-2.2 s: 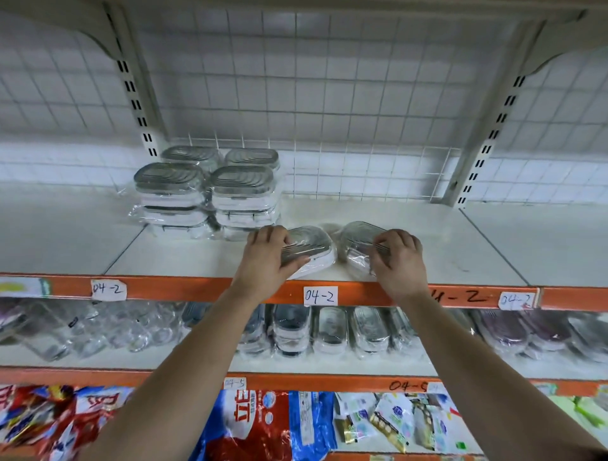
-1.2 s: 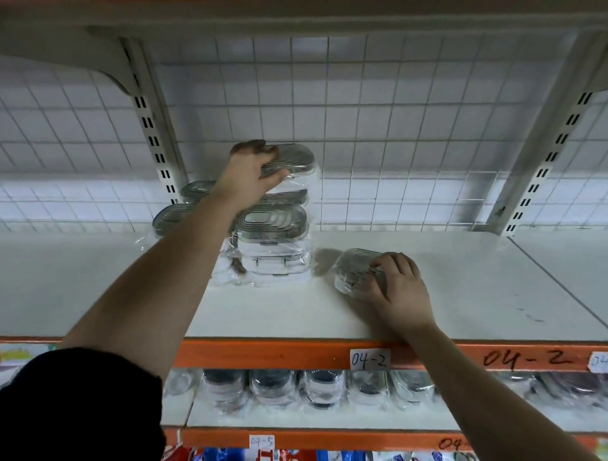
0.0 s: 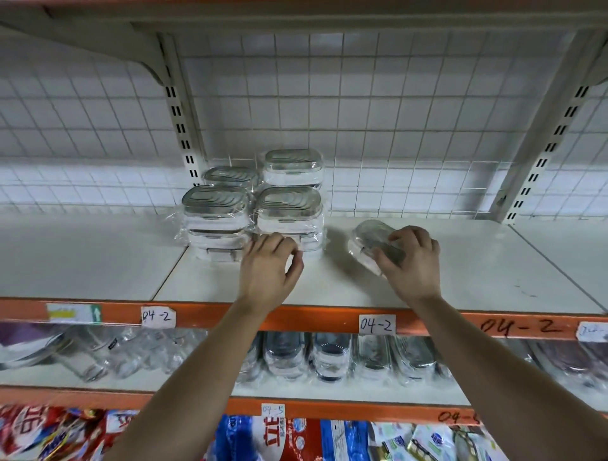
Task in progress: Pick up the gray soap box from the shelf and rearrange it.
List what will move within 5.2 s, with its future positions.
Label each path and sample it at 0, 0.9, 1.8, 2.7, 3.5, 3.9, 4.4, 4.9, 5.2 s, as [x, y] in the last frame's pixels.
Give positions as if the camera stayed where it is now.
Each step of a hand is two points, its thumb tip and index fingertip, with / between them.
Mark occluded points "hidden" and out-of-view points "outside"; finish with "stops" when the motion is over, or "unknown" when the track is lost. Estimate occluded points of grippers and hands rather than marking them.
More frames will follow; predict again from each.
gray-lidded soap box: [376, 246] [284, 187] stops
gray-lidded soap box: [372, 352] [372, 352] [372, 352] [372, 352] [388, 366] [418, 404] [451, 400] [349, 298] [333, 284]
gray-lidded soap box: [415, 354] [415, 354] [415, 354] [415, 354] [430, 367] [481, 410] [559, 403] [431, 301] [400, 280]
left hand: [295, 252]/[291, 257] [295, 266]/[288, 275] [463, 366]/[454, 368] [393, 365]/[382, 340] [395, 382]/[376, 365] [418, 430]/[400, 400] [443, 427]/[429, 388] [344, 320]/[330, 290] [336, 295]/[316, 274]
right hand: [376, 250]/[390, 244] [283, 190]/[290, 176] [534, 334]/[514, 327] [411, 369]/[413, 347] [417, 383]/[424, 372] [466, 424]/[469, 409] [545, 416]/[538, 392] [440, 309]/[426, 293] [425, 286]/[408, 280]

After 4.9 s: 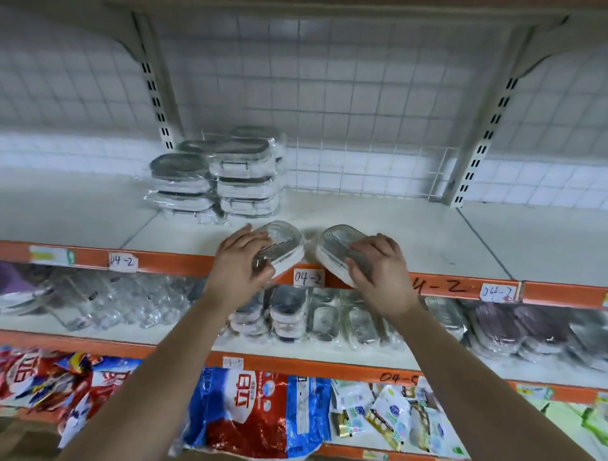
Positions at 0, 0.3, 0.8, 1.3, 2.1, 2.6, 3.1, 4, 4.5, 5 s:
gray-lidded soap box: [277, 247] [277, 242] [260, 218] [189, 126] [208, 139] [190, 130] stops
gray-lidded soap box: [343, 252] [329, 239] [316, 234] [291, 229] [289, 228] [289, 228] [282, 229] [160, 131] [171, 150] [172, 154]
left hand: [271, 264]/[269, 244] [269, 246]/[261, 232] [239, 224]/[238, 198] [172, 125]/[169, 109] [195, 140]/[200, 130] [181, 146]/[186, 141] [192, 219]/[194, 226] [191, 223]/[191, 230] [189, 224]/[189, 231] [232, 235]/[234, 236]
right hand: [352, 259]/[349, 250] [350, 245]/[341, 242] [317, 230]/[328, 231] [293, 224]/[305, 226] [287, 224]/[302, 226] [279, 233]/[301, 225] [275, 236]/[290, 221] [144, 136]/[166, 120] [158, 148]/[177, 134] [245, 185]/[252, 178]

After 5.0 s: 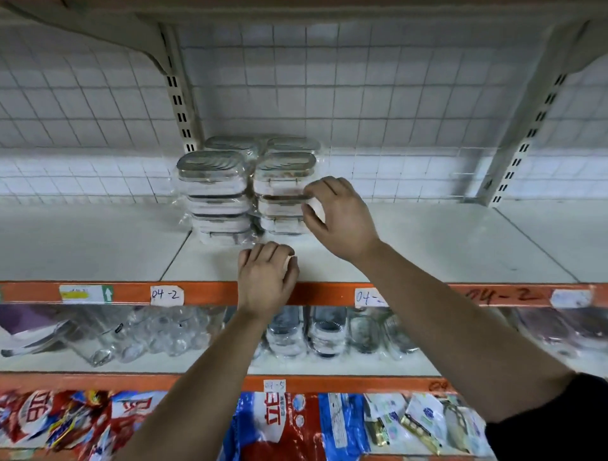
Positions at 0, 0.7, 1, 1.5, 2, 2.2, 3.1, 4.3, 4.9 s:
gray-lidded soap box: hidden [456, 319] [456, 319] [456, 319] [466, 326] [485, 343] [487, 318] [351, 205] [356, 200]
gray-lidded soap box: hidden [504, 318] [504, 318] [504, 318] [513, 326] [541, 341] [592, 310] [451, 237] [448, 237]
left hand: [289, 259]/[288, 259] [468, 381]/[458, 375] [483, 382]/[473, 375] [476, 337]/[451, 318] [482, 345]/[458, 334] [504, 366]/[476, 354] [505, 350]/[469, 325] [358, 214]/[347, 201] [363, 217]/[358, 196]
right hand: [308, 206]/[310, 197] [515, 362]/[505, 355] [516, 361]/[511, 348] [489, 334]/[490, 322] [501, 341]/[507, 333] [527, 357]/[526, 348] [581, 329]/[575, 305] [445, 249]/[453, 238] [448, 249]/[449, 237]

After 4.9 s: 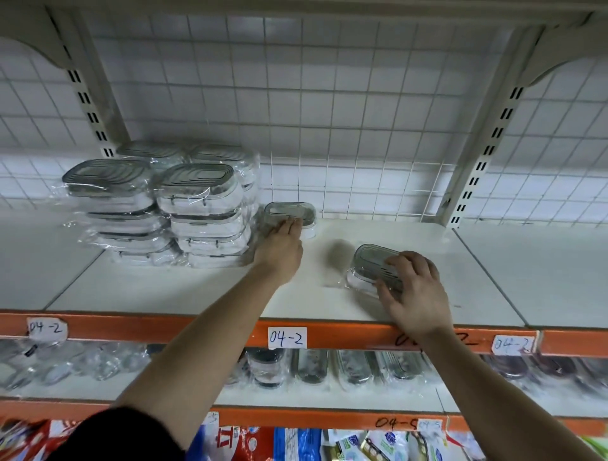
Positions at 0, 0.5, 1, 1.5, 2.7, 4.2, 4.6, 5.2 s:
gray-lidded soap box: [379, 269] [352, 272] [281, 249] [277, 245] hidden [285, 250] stops
gray-lidded soap box: [312, 366] [312, 366] [312, 366] [312, 366] [312, 366] [328, 429] outside [311, 328]
gray-lidded soap box: [354, 368] [354, 368] [354, 368] [354, 368] [354, 368] [390, 426] [445, 457] [410, 312]
left hand: [297, 237]/[296, 213] [266, 275]/[260, 284] [267, 278]/[261, 284] [268, 279]/[263, 284] [327, 395]/[319, 369] outside/[324, 446] outside [306, 368]/[303, 325]
right hand: [381, 281]/[388, 265] [355, 280]/[359, 266] [284, 262]/[288, 248] [289, 252]/[296, 232] [347, 394]/[351, 366] [390, 455]/[397, 431] outside [421, 338]/[413, 314]

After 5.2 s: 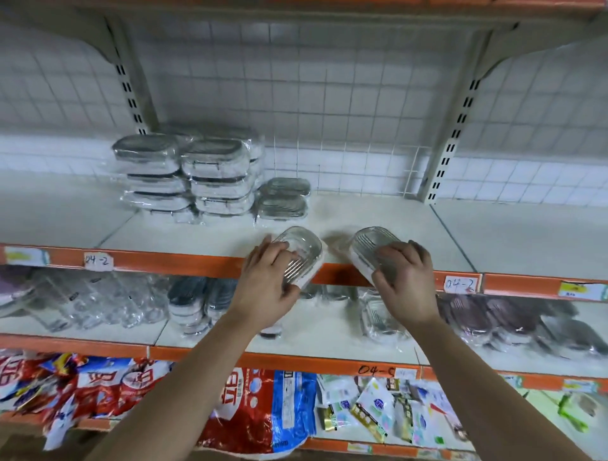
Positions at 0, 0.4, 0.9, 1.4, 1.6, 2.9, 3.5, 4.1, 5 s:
gray-lidded soap box: [297, 257] [301, 248] [299, 186] [295, 177] [295, 177] [288, 173] stops
gray-lidded soap box: [376, 253] [362, 234] [351, 219] [350, 219] [350, 218] [296, 189] [278, 193] [287, 197] [287, 197]
left hand: [292, 284]/[292, 258] [312, 258]/[290, 243] [310, 199]/[296, 168] [305, 181]/[300, 162] [296, 182]/[301, 171] [266, 228]/[258, 241] [268, 227]/[260, 240] [362, 312]/[357, 317] [402, 336]/[387, 320]
right hand: [380, 266]/[379, 254] [369, 238]/[368, 238] [349, 226]/[358, 226] [348, 227]/[355, 225] [348, 227]/[355, 223] [295, 200]/[307, 189] [299, 205]/[309, 194] [407, 301]/[404, 302] [413, 330]/[413, 320]

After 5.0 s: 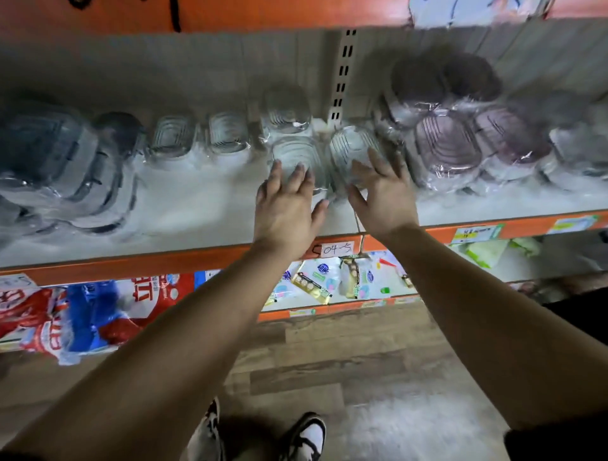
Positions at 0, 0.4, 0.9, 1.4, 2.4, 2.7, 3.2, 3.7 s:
gray-lidded soap box: [297, 163] [297, 168] [287, 223] [267, 326] outside hidden hidden outside
gray-lidded soap box: [355, 152] [356, 157] [388, 210] [578, 225] outside outside outside outside
left hand: [326, 199]/[306, 174] [320, 187]/[298, 177] [306, 269]/[280, 262] [303, 442]/[243, 422] outside unknown
right hand: [349, 184]/[352, 168] [348, 174]/[364, 165] [373, 238]/[393, 227] [553, 301]/[560, 240] outside outside outside outside

